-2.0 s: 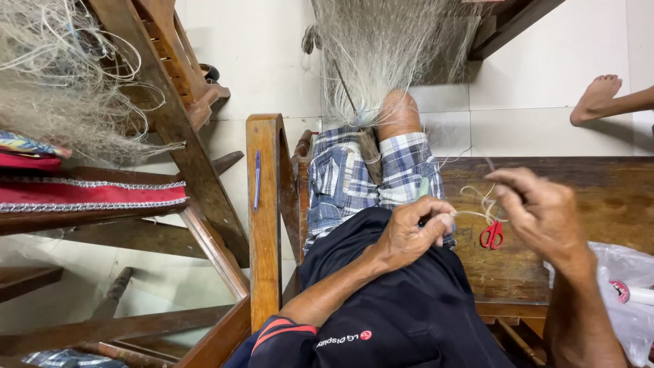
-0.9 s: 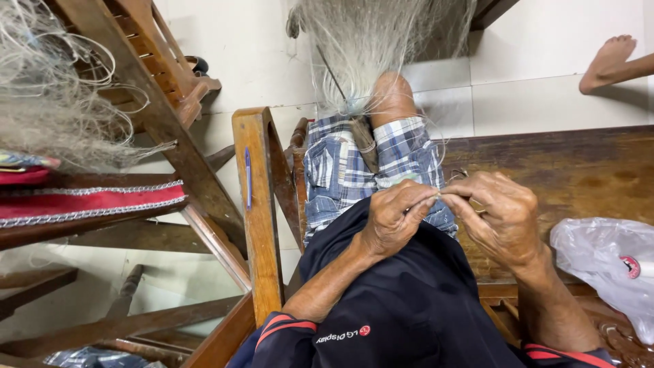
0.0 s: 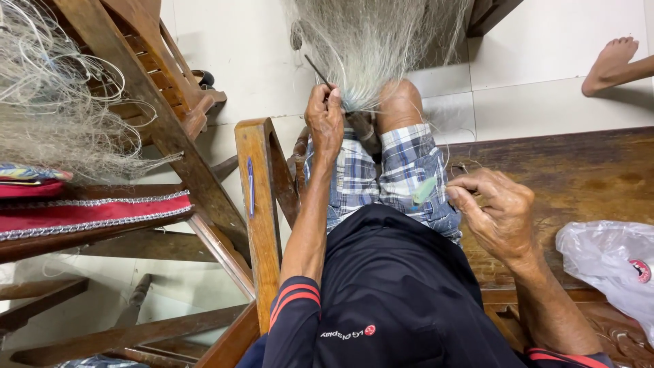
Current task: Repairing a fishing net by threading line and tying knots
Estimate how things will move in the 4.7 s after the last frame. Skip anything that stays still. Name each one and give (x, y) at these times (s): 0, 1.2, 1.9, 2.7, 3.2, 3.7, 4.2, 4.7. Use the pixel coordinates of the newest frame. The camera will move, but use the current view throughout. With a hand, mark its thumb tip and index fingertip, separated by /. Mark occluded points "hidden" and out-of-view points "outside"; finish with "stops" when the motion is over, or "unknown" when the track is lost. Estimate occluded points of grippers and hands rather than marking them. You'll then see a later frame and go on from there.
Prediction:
tangled strand of pale fishing line: (450, 184) (442, 181) (447, 194) (457, 184) (459, 179) (460, 183) (461, 178) (454, 179)
left hand: (335, 90)/(338, 90) (434, 186)/(436, 177) (439, 192)/(449, 191) (440, 193)/(447, 185) (441, 191)/(451, 182) (452, 191)/(453, 184) (448, 188)/(455, 180) (449, 192)/(452, 186)
right hand: (450, 185)/(447, 187) (455, 175)/(452, 176) (458, 194)/(457, 195) (454, 203)/(463, 199) (448, 193)/(447, 196) (456, 201)/(454, 195) (462, 191)/(465, 186) (456, 186)/(459, 185)

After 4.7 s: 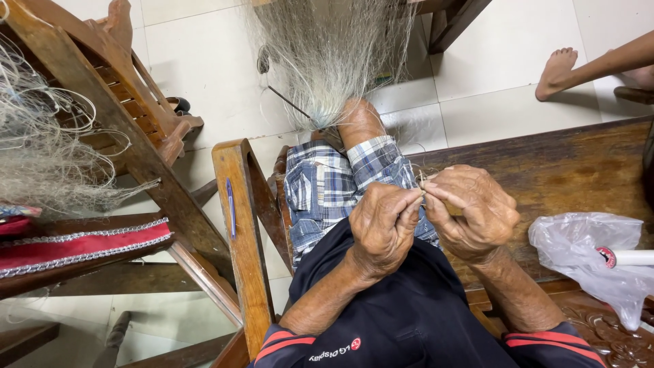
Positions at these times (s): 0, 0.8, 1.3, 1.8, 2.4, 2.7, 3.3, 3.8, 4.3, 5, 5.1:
tangled strand of pale fishing line: (422, 186) (418, 185) (415, 190) (417, 190) (416, 190) (414, 192) (420, 198) (420, 203) (418, 190) stops
left hand: (418, 199)/(420, 193) (409, 189)/(414, 183) (405, 190)/(410, 190) (407, 187)/(412, 183) (404, 190)/(410, 184) (406, 190)/(411, 186) (410, 198)/(415, 190) (410, 203)/(416, 197) (410, 195)/(413, 194) (416, 194)/(413, 190) (412, 193)/(409, 190)
right hand: (424, 193)/(427, 192) (423, 184)/(425, 186) (419, 188)/(416, 183) (425, 187)/(422, 190) (421, 188)/(423, 191) (421, 188)/(424, 191) (427, 197)/(426, 195) (426, 215)/(425, 207) (420, 201)/(426, 195) (424, 197)/(423, 199) (419, 192)/(422, 197)

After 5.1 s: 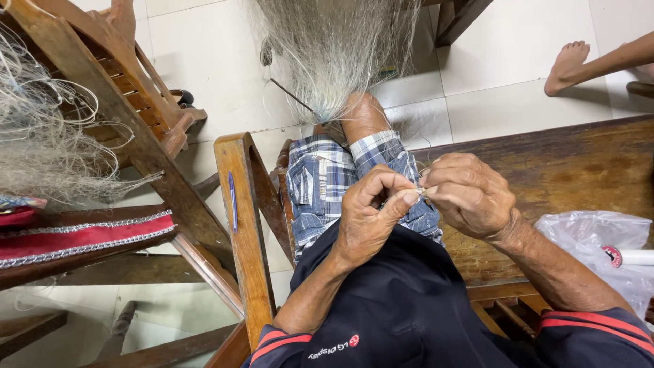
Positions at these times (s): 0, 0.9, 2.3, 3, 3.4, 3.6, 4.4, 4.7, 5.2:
tangled strand of pale fishing line: (421, 190) (423, 187) (415, 184) (413, 187) (413, 187) (411, 187) (407, 188) stops
left hand: (415, 190)/(412, 186) (413, 193)/(414, 190) (407, 188)/(411, 183) (406, 190)/(408, 186) (406, 191)/(408, 187) (404, 190)/(406, 185) (403, 191)/(404, 188) (403, 189)/(404, 185) (402, 200)/(403, 196)
right hand: (422, 189)/(425, 193) (425, 188)/(429, 188) (413, 177)/(417, 180) (415, 181)/(417, 185) (418, 181)/(417, 187) (414, 181)/(414, 186) (412, 187)/(413, 190) (408, 183)/(410, 189) (414, 193)/(414, 195)

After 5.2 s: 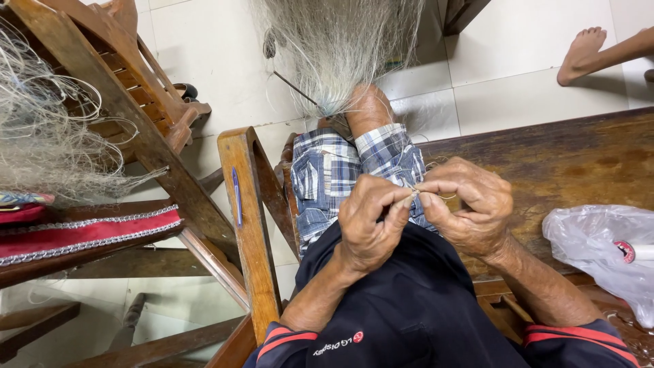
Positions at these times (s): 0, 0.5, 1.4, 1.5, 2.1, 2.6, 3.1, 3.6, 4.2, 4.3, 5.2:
tangled strand of pale fishing line: (415, 189) (412, 187) (410, 184) (409, 183) (402, 180) (402, 180) (397, 183) (395, 188) (400, 188) (399, 189) (406, 193)
left hand: (408, 196)/(409, 192) (413, 202)/(414, 195) (405, 197)/(408, 193) (404, 196)/(408, 191) (396, 184)/(399, 183) (394, 186)/(396, 184) (388, 184)/(389, 187) (385, 191)/(390, 195) (393, 190)/(395, 181) (392, 188)/(394, 181) (396, 191)/(402, 187)
right hand: (421, 189)/(421, 191) (420, 186)/(414, 186) (412, 180)/(412, 185) (412, 179)/(412, 185) (405, 177)/(401, 182) (409, 174)/(409, 178) (402, 180)/(405, 180) (398, 187)/(398, 182) (404, 187)/(409, 189) (405, 189)/(408, 186) (407, 193)/(418, 195)

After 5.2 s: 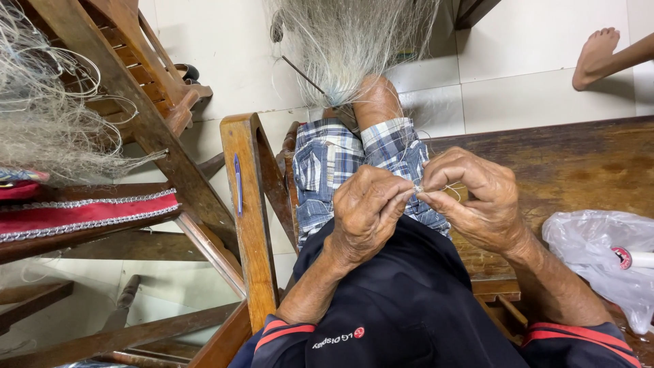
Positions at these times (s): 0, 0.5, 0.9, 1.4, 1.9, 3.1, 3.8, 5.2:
left hand: (409, 187)/(415, 183) (409, 184)/(410, 189) (415, 187)/(412, 191) (418, 193)/(419, 194) (409, 187)/(413, 194) (410, 190)/(411, 193) (407, 190)/(410, 198) (415, 195)/(421, 187)

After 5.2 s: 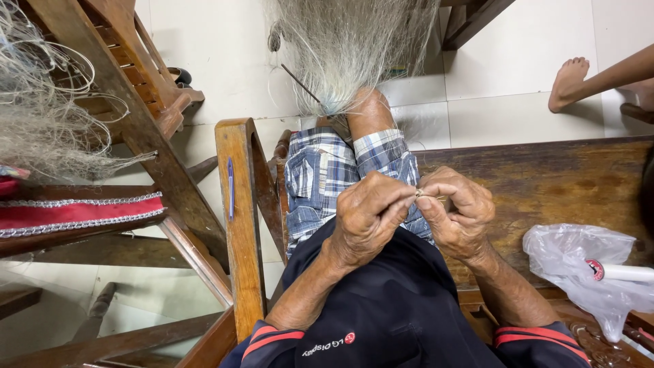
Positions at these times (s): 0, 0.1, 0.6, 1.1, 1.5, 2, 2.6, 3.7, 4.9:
right hand: (418, 193)/(421, 196) (418, 192)/(420, 196) (417, 192)/(420, 196) (421, 189)/(423, 191) (425, 193)/(425, 193) (422, 194)/(422, 195) (418, 193)/(420, 197) (419, 187)/(423, 186) (419, 180)/(416, 176)

